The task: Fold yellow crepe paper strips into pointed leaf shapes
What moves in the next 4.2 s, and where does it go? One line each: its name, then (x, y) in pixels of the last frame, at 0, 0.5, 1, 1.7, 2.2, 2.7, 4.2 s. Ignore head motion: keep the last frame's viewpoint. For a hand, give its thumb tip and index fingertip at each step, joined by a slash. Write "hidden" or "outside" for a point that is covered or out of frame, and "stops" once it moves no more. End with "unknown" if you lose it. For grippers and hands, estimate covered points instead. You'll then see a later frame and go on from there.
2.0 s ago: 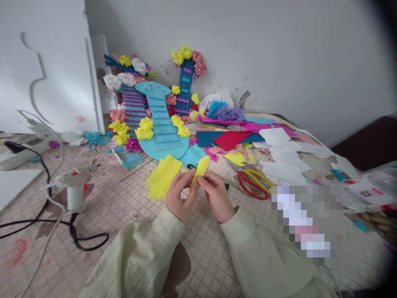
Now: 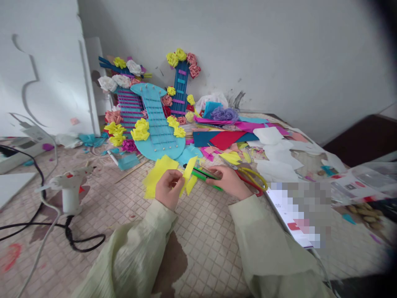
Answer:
folded yellow crepe paper leaf: (189, 170) (203, 178) (201, 178) (200, 181) (197, 187) (197, 187) (194, 192)
green and black utility knife: (205, 175) (204, 170) (207, 170) (203, 174) (202, 175) (202, 174) (189, 168)
left hand: (185, 178)/(182, 177) (194, 186)/(196, 185) (195, 185)/(197, 183) (195, 183)/(198, 182) (197, 187)/(200, 184) (196, 193)/(198, 188) (139, 167)/(142, 165)
right hand: (206, 181)/(206, 170) (210, 177)/(206, 171) (214, 180)/(212, 172) (211, 183)/(209, 176) (210, 183)/(208, 175) (209, 184)/(207, 176) (213, 171)/(210, 169)

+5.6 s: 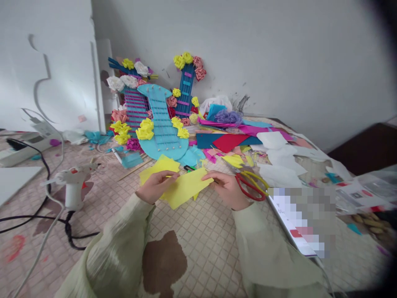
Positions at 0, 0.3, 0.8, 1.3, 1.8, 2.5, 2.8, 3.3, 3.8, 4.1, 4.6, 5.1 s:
yellow crepe paper strip: (186, 187) (187, 183) (191, 184) (196, 185) (196, 182) (201, 187) (201, 189) (200, 192) (195, 207) stops
right hand: (208, 182)/(203, 181) (207, 183)/(204, 180) (206, 180)/(206, 180) (207, 178)/(205, 175) (210, 173)/(208, 175) (212, 174)/(211, 174) (212, 173)/(211, 174) (210, 175)/(209, 175) (201, 185)/(201, 184) (201, 183)/(200, 185) (202, 182)/(200, 184) (201, 184)/(199, 189)

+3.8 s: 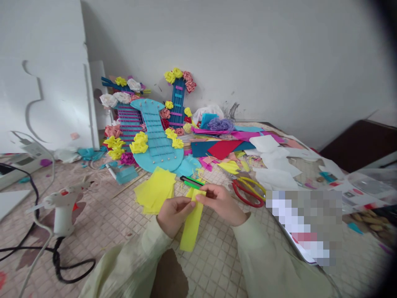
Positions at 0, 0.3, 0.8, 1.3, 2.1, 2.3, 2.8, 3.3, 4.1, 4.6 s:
yellow crepe paper strip: (192, 220) (190, 218) (191, 219) (191, 218) (191, 216) (194, 213) (195, 204) (194, 201) (190, 197) (188, 195)
left hand: (198, 203)/(200, 205) (194, 201)/(197, 202) (193, 203)/(195, 207) (193, 200)/(194, 203) (191, 197)/(193, 199) (194, 198)/(198, 201) (197, 205)/(198, 208) (194, 202)/(196, 206) (192, 198)/(193, 198) (190, 196)/(190, 196)
right hand: (197, 197)/(197, 195) (197, 195)/(197, 196) (198, 193)/(197, 195) (197, 196)/(195, 201) (195, 197)/(194, 203) (197, 195)/(196, 200) (201, 189)/(199, 192) (198, 193)/(195, 194) (194, 198)/(193, 202) (191, 202)/(191, 208)

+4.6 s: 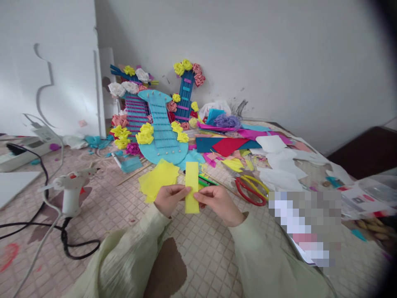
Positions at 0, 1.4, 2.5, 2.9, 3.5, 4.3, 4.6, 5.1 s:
yellow crepe paper strip: (192, 188) (174, 199) (179, 184) (192, 196) (192, 196) (195, 204) (193, 205) (195, 214)
left hand: (193, 189)/(193, 189) (178, 175)/(178, 178) (163, 168)/(164, 170) (188, 191)/(188, 179) (201, 200)/(201, 194) (206, 208)/(203, 187) (201, 197)/(201, 186) (198, 193)/(199, 197)
right hand: (194, 195)/(193, 200) (183, 216)/(186, 227) (202, 187)/(200, 193) (209, 189)/(209, 192) (199, 196)/(197, 196) (200, 195)/(202, 199) (201, 193)/(204, 199) (205, 189)/(204, 187)

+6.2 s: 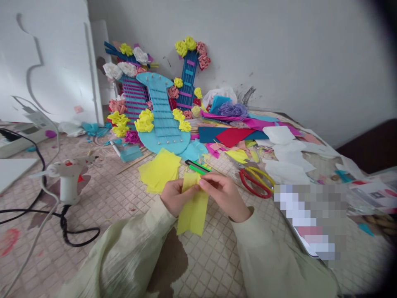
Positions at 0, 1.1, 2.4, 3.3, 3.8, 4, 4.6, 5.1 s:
left hand: (202, 186)/(198, 193) (201, 189)/(199, 195) (202, 190)/(199, 199) (199, 189)/(195, 201) (199, 187)/(194, 198) (197, 186)/(193, 197) (199, 187)/(193, 197) (203, 194)/(197, 201)
right hand: (201, 182)/(198, 180) (202, 180)/(199, 183) (202, 181)/(199, 183) (201, 184)/(198, 186) stops

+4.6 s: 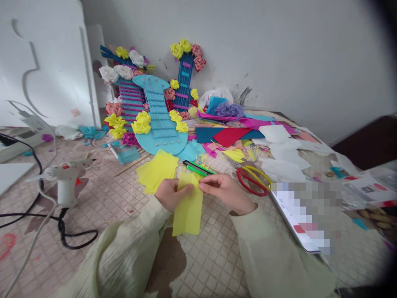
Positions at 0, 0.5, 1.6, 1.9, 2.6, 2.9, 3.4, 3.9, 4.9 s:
yellow crepe paper strip: (189, 205) (189, 207) (190, 225) stops
left hand: (196, 187)/(191, 197) (200, 193)/(195, 200) (183, 198)/(185, 198) (185, 200)/(189, 199) (180, 212)/(189, 203) stops
right hand: (199, 187)/(196, 186) (199, 186)/(196, 187) (196, 200)/(192, 200) (196, 200)/(190, 200) (196, 199)/(186, 196) (194, 201)/(185, 196) (194, 202)/(185, 199) (195, 199)/(184, 194) (192, 200)/(186, 200)

